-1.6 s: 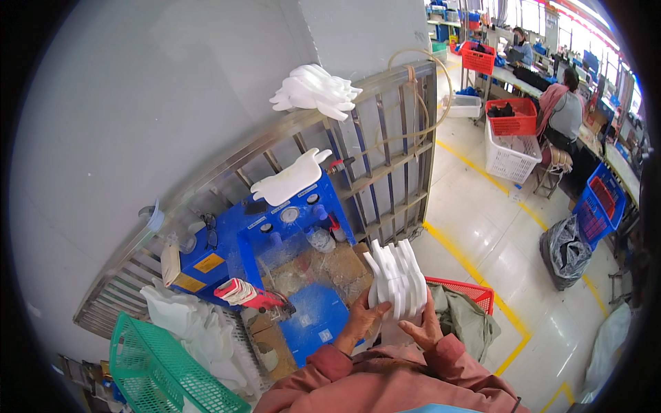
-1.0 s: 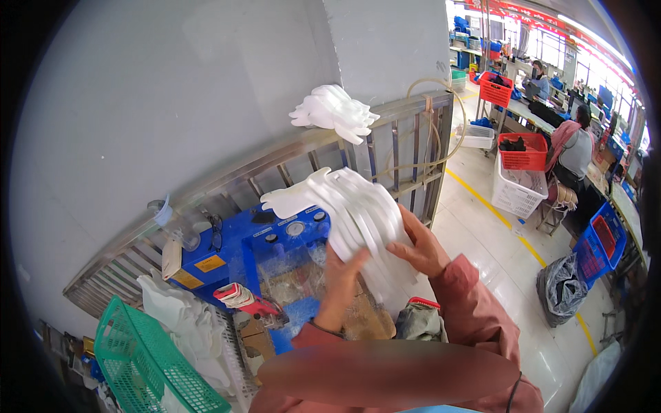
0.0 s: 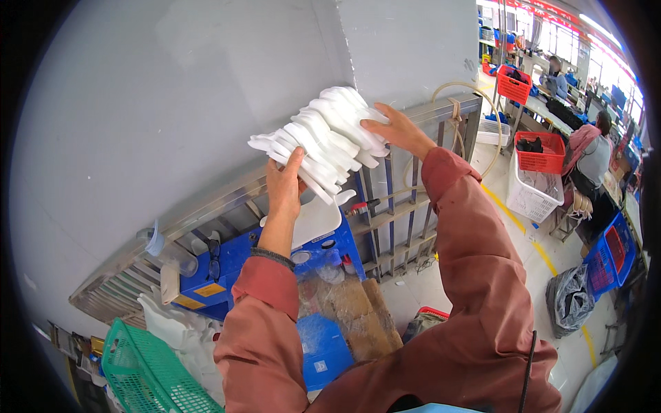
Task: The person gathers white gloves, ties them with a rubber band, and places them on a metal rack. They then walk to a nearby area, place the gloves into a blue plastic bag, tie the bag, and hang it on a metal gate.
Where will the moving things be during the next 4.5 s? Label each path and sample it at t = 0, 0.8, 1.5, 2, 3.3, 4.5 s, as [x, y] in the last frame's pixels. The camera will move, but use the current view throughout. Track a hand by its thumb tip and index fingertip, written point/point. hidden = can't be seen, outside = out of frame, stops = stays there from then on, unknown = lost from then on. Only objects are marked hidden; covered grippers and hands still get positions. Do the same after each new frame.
bundle of white foam pieces: [308, 155] [345, 186] [419, 260] [414, 262] [406, 266] [400, 285]
bundle of white foam pieces: [351, 122] [408, 167] [482, 249] [473, 252] [453, 254] [446, 276]
left hand: [298, 148]/[285, 147] [343, 218]/[320, 186] [405, 294]/[392, 255] [401, 292]/[386, 256] [397, 276]/[389, 253] [390, 289]/[385, 271]
right hand: [364, 122]/[377, 108] [428, 206]/[422, 163] [486, 287]/[481, 253] [474, 290]/[472, 256] [465, 266]/[454, 250] [459, 278]/[445, 274]

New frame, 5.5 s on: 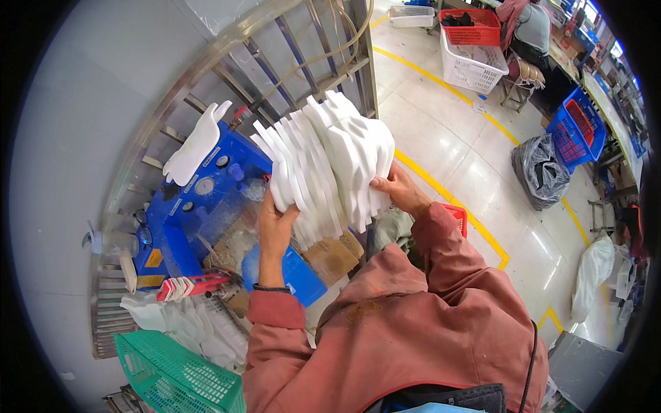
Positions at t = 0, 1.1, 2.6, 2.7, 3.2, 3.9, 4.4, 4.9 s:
bundle of white foam pieces: [303, 178] [322, 216] [252, 347] [259, 351] [254, 358] [210, 313] [118, 160] [150, 98]
bundle of white foam pieces: [356, 155] [371, 187] [294, 255] [300, 256] [297, 283] [232, 276] [166, 78] [197, 50]
left hand: [300, 203]/[283, 176] [304, 246]/[295, 220] [263, 382]/[265, 339] [270, 389]/[273, 344] [252, 387]/[244, 351] [243, 351]/[233, 312] [83, 175]/[106, 141] [119, 99]/[140, 83]
right hand: [372, 181]/[366, 154] [389, 213]/[377, 194] [340, 292]/[318, 281] [344, 299]/[325, 282] [330, 312]/[319, 276] [280, 331]/[266, 275] [179, 73]/[186, 66] [197, 38]/[211, 43]

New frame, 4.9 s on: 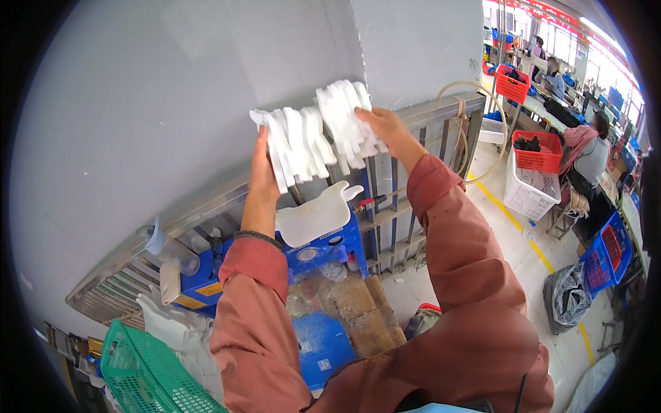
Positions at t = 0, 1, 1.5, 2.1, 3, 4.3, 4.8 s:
bundle of white foam pieces: [295, 145] [308, 148] [309, 135] [281, 145] [197, 165] [222, 166] [232, 166]
bundle of white foam pieces: [349, 122] [353, 119] [344, 114] [340, 119] [292, 120] [319, 114] [324, 111]
left hand: [264, 124]/[287, 121] [277, 137]/[268, 140] [334, 154]/[291, 120] [299, 167]/[266, 134] [208, 173]/[165, 151] [230, 174]/[192, 150] [240, 171]/[206, 146]
right hand: [357, 111]/[361, 121] [364, 130]/[385, 108] [345, 152]/[370, 107] [330, 126]/[361, 87] [321, 136]/[303, 93] [345, 106]/[342, 95] [343, 113]/[348, 93]

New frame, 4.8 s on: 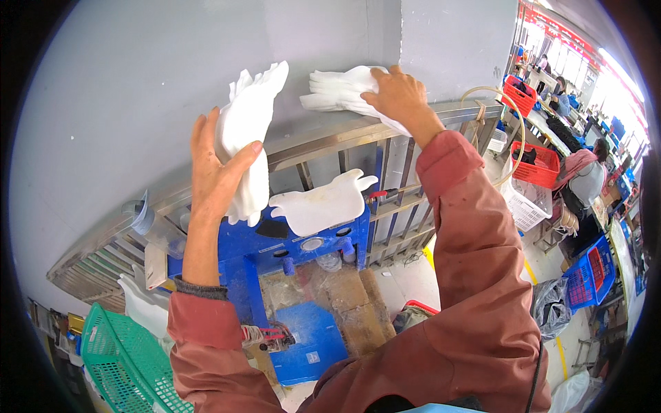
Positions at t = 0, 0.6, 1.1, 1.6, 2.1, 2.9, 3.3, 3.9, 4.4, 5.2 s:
bundle of white foam pieces: [246, 139] [301, 87] [423, 152] [402, 196] [395, 166] [342, 70] [344, 72] [356, 97] stops
bundle of white foam pieces: [349, 93] [366, 94] stops
left hand: [256, 146]/[215, 113] [311, 104]/[269, 58] [381, 189]/[408, 105] [370, 196]/[400, 152] [302, 106]/[314, 90] [353, 136]/[327, 102] [344, 111]/[332, 99] [335, 128]/[309, 95] [337, 121]/[318, 107] [336, 120]/[318, 112]
right hand: [370, 98]/[376, 78] [421, 94]/[424, 64] [496, 124]/[477, 73] [457, 274]/[445, 176] [451, 212]/[451, 173] [399, 77]/[421, 44] [392, 81]/[397, 54] [400, 108]/[397, 90] [395, 99]/[400, 89] [379, 105]/[384, 98]

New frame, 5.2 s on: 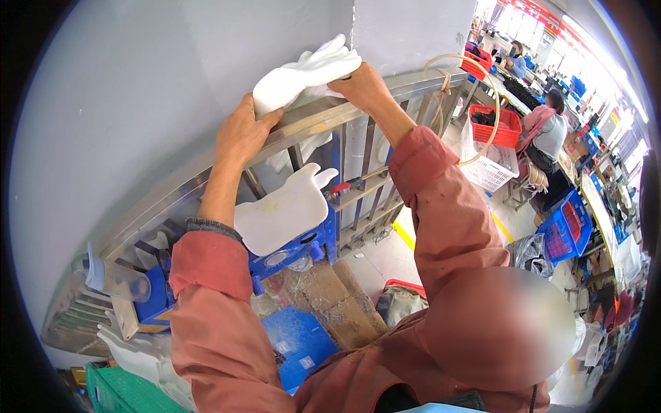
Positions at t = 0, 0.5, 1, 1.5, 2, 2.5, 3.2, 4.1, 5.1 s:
bundle of white foam pieces: [305, 75] [301, 73] [279, 50] [171, 1] [375, 143] [454, 353] [459, 358] [492, 377] outside
bundle of white foam pieces: [315, 95] [315, 95] [294, 82] [440, 18] [544, 291] [495, 390] [486, 403] [496, 407] outside
left hand: [280, 111]/[258, 104] [279, 108]/[258, 108] [263, 97]/[240, 91] [168, 56]/[156, 42] [350, 184]/[323, 145] [451, 355]/[455, 342] [468, 354]/[464, 352] [497, 374]/[491, 374] outside
right hand: [330, 84]/[335, 76] [320, 87]/[325, 68] [317, 53]/[312, 40] [390, 0]/outside [539, 268]/[550, 257] [505, 374]/[513, 367] [509, 397]/[511, 390] [507, 405]/[510, 399] outside

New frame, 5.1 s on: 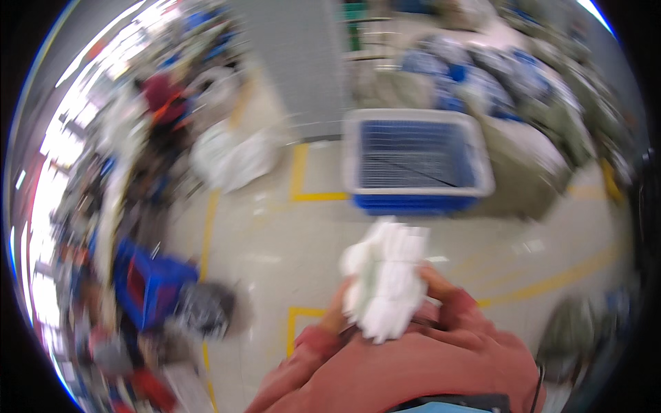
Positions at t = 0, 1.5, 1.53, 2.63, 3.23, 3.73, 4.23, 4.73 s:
bundle of white foam pieces: [362, 277] [206, 344] [202, 346] [213, 311] [187, 370] [179, 388] [175, 409] outside
bundle of white foam pieces: [398, 279] [227, 256] [227, 261] [206, 297] [176, 356] [162, 362] [148, 408] outside
left hand: [351, 279]/[370, 274] [212, 359]/[213, 341] [210, 363]/[211, 345] [233, 338]/[223, 317] [188, 382]/[188, 373] [182, 400]/[184, 396] outside outside
right hand: [410, 269]/[401, 263] [237, 253]/[233, 240] [234, 255]/[231, 240] [224, 297]/[213, 290] [185, 357]/[168, 352] [165, 363]/[156, 350] [143, 405]/[150, 407] outside

